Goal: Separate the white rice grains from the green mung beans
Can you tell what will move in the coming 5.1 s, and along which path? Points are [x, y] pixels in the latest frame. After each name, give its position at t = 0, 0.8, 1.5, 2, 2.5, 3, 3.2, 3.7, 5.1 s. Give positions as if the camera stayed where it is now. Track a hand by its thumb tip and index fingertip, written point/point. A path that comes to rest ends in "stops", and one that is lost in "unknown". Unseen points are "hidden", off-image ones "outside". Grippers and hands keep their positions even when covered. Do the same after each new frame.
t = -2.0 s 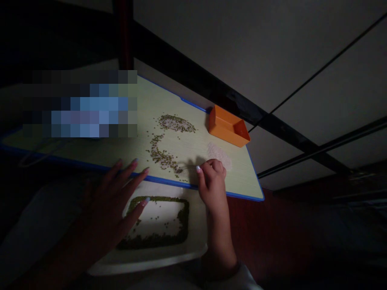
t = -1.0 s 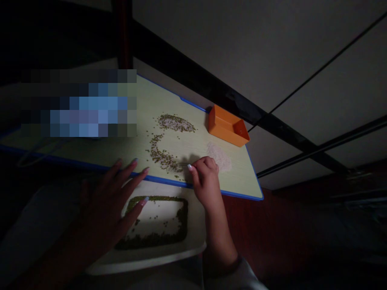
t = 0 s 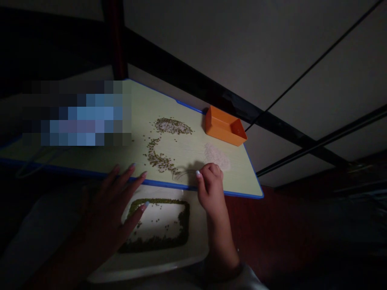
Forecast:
small clear plastic spoon: [189, 171] [196, 165] [198, 164] [199, 161] [204, 157] [208, 155] [193, 156] [191, 163] [187, 171]
right hand: [199, 173]/[196, 181] [207, 170]/[203, 179] [209, 170]/[205, 178] [208, 167]/[205, 173] [212, 163]/[208, 168] [214, 159]/[209, 165] [201, 161]/[198, 163] [201, 165]/[197, 169] [197, 173]/[194, 179]

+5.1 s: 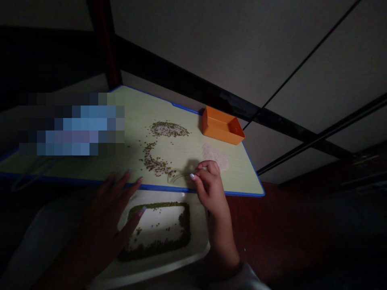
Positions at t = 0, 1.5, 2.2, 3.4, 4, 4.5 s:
small clear plastic spoon: [184, 174] [202, 159] [199, 170] stops
right hand: [194, 175]/[192, 181] [209, 163]/[207, 167] [209, 173]/[207, 177] [212, 174]/[208, 181] stops

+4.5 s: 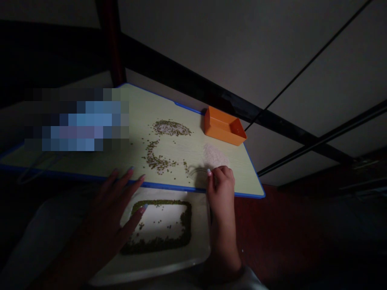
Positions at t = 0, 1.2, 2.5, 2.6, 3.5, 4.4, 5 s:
small clear plastic spoon: [201, 169] [187, 163] [179, 168] [179, 168] [181, 169] [176, 171] [184, 164]
right hand: [211, 172]/[207, 180] [196, 166]/[194, 172] [189, 168]/[187, 173] [189, 168]/[187, 173] [192, 169]/[189, 175] [186, 171]/[185, 177] [194, 166]/[193, 173]

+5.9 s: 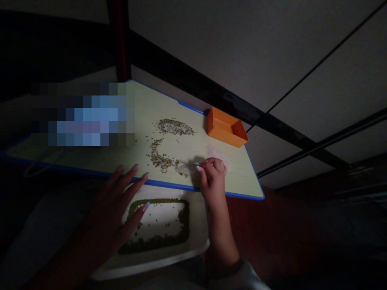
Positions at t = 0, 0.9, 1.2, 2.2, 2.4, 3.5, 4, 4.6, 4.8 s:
small clear plastic spoon: [191, 165] [197, 166] [199, 166] [203, 167] [204, 166] [192, 163] [208, 158] [204, 164] [202, 166]
right hand: [200, 167]/[198, 172] [208, 168]/[205, 176] [210, 169]/[207, 178] [215, 170]/[212, 180] [216, 169]/[212, 179] [201, 165]/[200, 173] [216, 161]/[212, 169] [214, 168]/[211, 176] [213, 169]/[209, 177]

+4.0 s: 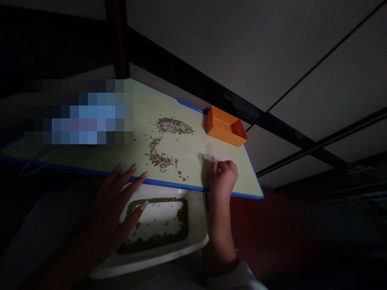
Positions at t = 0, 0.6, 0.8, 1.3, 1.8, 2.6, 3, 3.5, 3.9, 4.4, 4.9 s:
small clear plastic spoon: [207, 157] [203, 163] [201, 165] [202, 163] [200, 163] [197, 165] [196, 165] [194, 164] [197, 164] [196, 163] [197, 160]
right hand: [215, 160]/[212, 168] [214, 167]/[210, 175] [212, 168]/[208, 177] [213, 165]/[208, 174] [212, 166]/[208, 176] [208, 168]/[205, 178] [207, 168]/[204, 178] [205, 167]/[203, 177] [207, 166]/[205, 177] [207, 165]/[203, 175] [207, 162]/[204, 171]

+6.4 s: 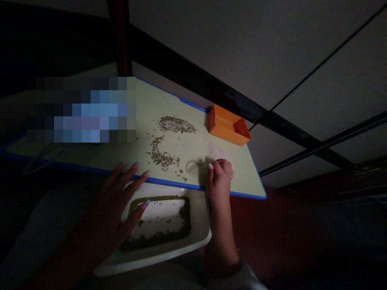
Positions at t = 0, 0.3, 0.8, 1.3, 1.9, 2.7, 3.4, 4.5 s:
small clear plastic spoon: [201, 162] [197, 164] [197, 166] [198, 167] [197, 167] [196, 167] [193, 166] [195, 162]
right hand: [212, 165]/[207, 169] [207, 166]/[204, 170] [208, 167]/[204, 173] [209, 168]/[205, 176] [208, 168]/[204, 176] [207, 168]/[203, 175] [205, 167]/[203, 175] [207, 163]/[203, 171]

